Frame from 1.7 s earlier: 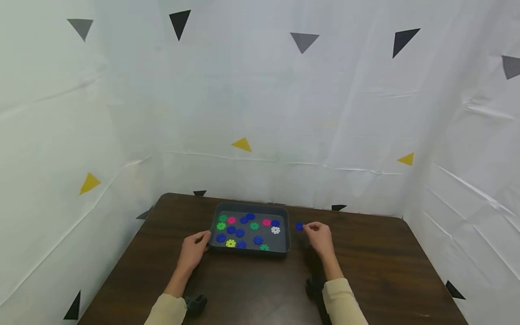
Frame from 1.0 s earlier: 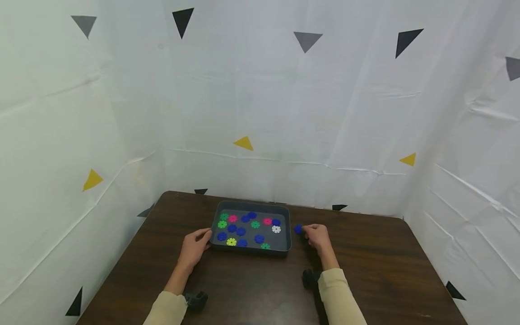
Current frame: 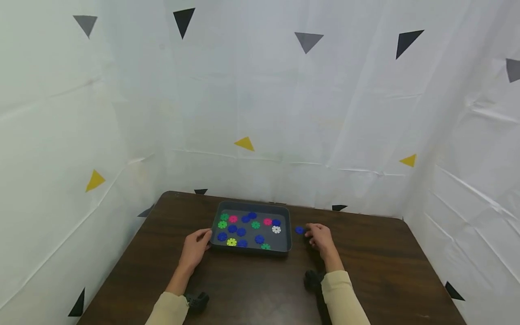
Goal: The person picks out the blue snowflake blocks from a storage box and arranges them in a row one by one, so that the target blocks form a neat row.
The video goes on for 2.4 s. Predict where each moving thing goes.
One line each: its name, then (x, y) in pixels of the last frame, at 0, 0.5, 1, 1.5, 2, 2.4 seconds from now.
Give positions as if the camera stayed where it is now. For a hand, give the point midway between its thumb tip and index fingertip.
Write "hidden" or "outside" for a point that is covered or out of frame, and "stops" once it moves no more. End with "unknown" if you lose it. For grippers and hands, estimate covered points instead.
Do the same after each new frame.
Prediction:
right hand: (306, 223) (281, 217) (277, 221) stops

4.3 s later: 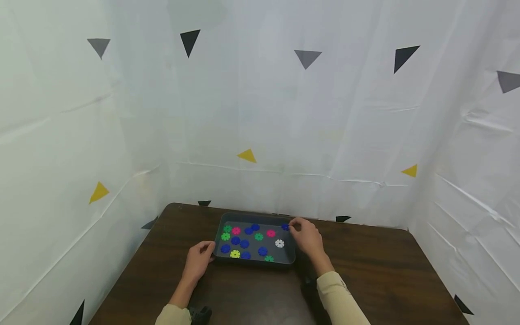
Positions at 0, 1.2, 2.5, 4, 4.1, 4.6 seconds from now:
blue snowflake block: (285, 227) (309, 232) (313, 241) (311, 240) (311, 240) hidden
right hand: (290, 224) (313, 230) (316, 239) (318, 235) (317, 234) (299, 226)

